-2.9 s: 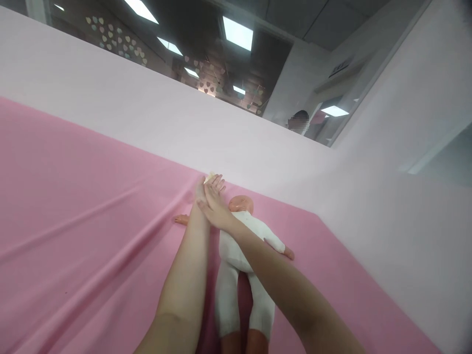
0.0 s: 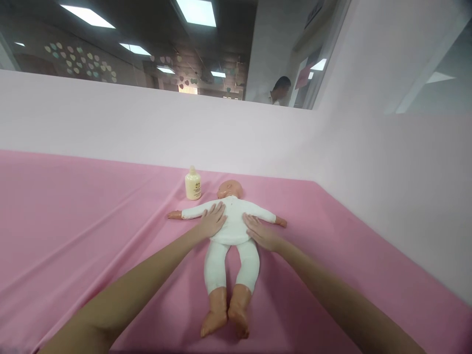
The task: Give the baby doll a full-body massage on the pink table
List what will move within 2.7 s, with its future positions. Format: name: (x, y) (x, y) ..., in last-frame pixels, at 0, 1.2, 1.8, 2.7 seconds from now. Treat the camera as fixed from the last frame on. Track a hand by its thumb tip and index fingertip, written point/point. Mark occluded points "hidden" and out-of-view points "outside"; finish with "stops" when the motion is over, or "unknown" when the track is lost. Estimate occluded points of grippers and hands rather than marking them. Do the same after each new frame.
left hand: (229, 216)/(230, 206) (204, 211)/(205, 209) (224, 243)/(229, 225) (231, 226)/(230, 225)
right hand: (246, 233)/(240, 219) (257, 210)/(260, 204) (239, 238)/(234, 223) (238, 215)/(246, 206)

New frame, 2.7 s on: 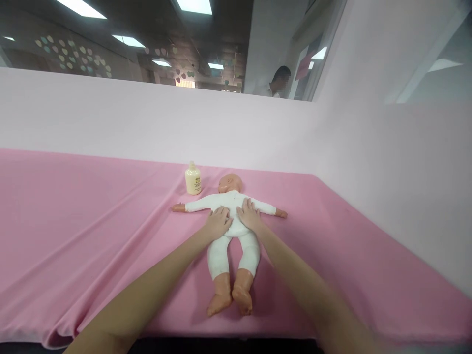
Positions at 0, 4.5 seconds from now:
right hand: (239, 208)/(246, 199) (240, 206)/(235, 206)

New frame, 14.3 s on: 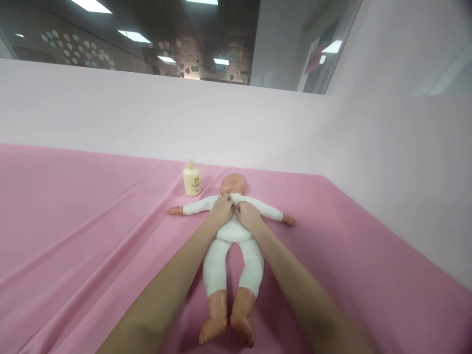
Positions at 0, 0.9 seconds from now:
left hand: (232, 207)/(234, 209) (232, 207)/(230, 194)
right hand: (238, 207)/(239, 209) (238, 207)/(242, 194)

